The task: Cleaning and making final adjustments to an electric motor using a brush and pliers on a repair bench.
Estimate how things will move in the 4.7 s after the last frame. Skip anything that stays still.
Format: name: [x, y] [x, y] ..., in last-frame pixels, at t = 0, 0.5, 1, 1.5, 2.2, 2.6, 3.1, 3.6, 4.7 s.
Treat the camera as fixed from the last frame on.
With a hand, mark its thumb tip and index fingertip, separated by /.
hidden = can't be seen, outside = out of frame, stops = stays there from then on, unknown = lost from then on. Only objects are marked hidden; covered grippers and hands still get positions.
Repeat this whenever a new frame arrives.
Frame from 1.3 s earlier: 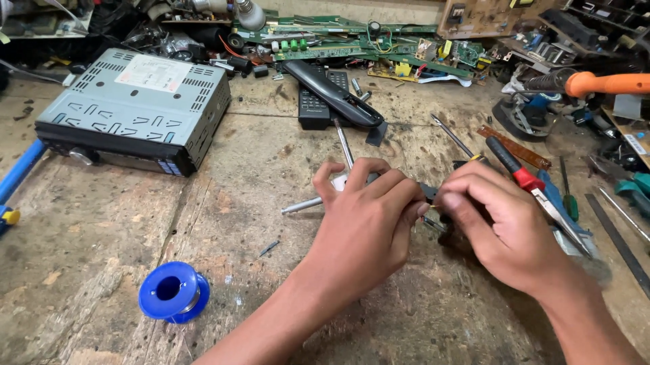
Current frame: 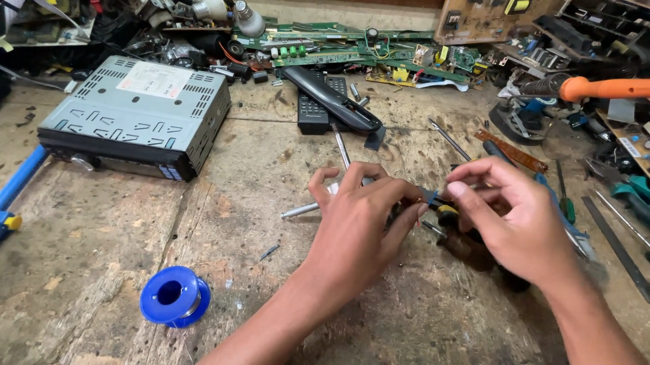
yellow and black handled pliers: [450, 209] [460, 206] [465, 193] [484, 199] [483, 212] stops
right hand: [450, 193]/[449, 184] [462, 215]/[463, 202] [465, 206]/[469, 196] [474, 217]/[495, 212] [477, 235]/[507, 227] [474, 235]/[503, 225] [475, 235]/[507, 226] [472, 234]/[514, 228] [475, 233]/[532, 233]

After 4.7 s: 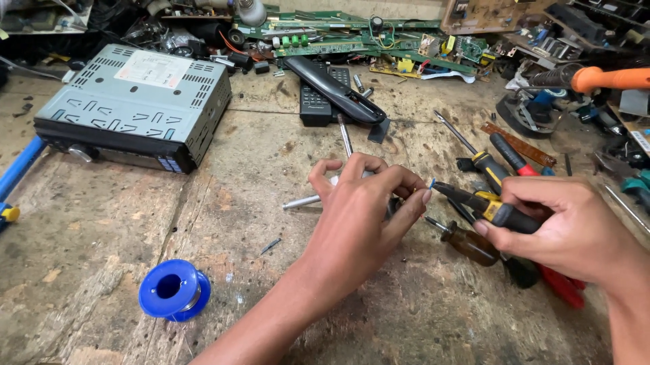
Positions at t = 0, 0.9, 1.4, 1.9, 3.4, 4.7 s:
yellow and black handled pliers: [491, 208] [493, 211] [492, 211] [486, 208] [481, 206] [487, 181]
right hand: [481, 227]/[541, 228] [475, 231]/[473, 202] [478, 233]/[521, 239] [469, 228]/[517, 233] [467, 225]/[515, 229] [474, 207]/[514, 223]

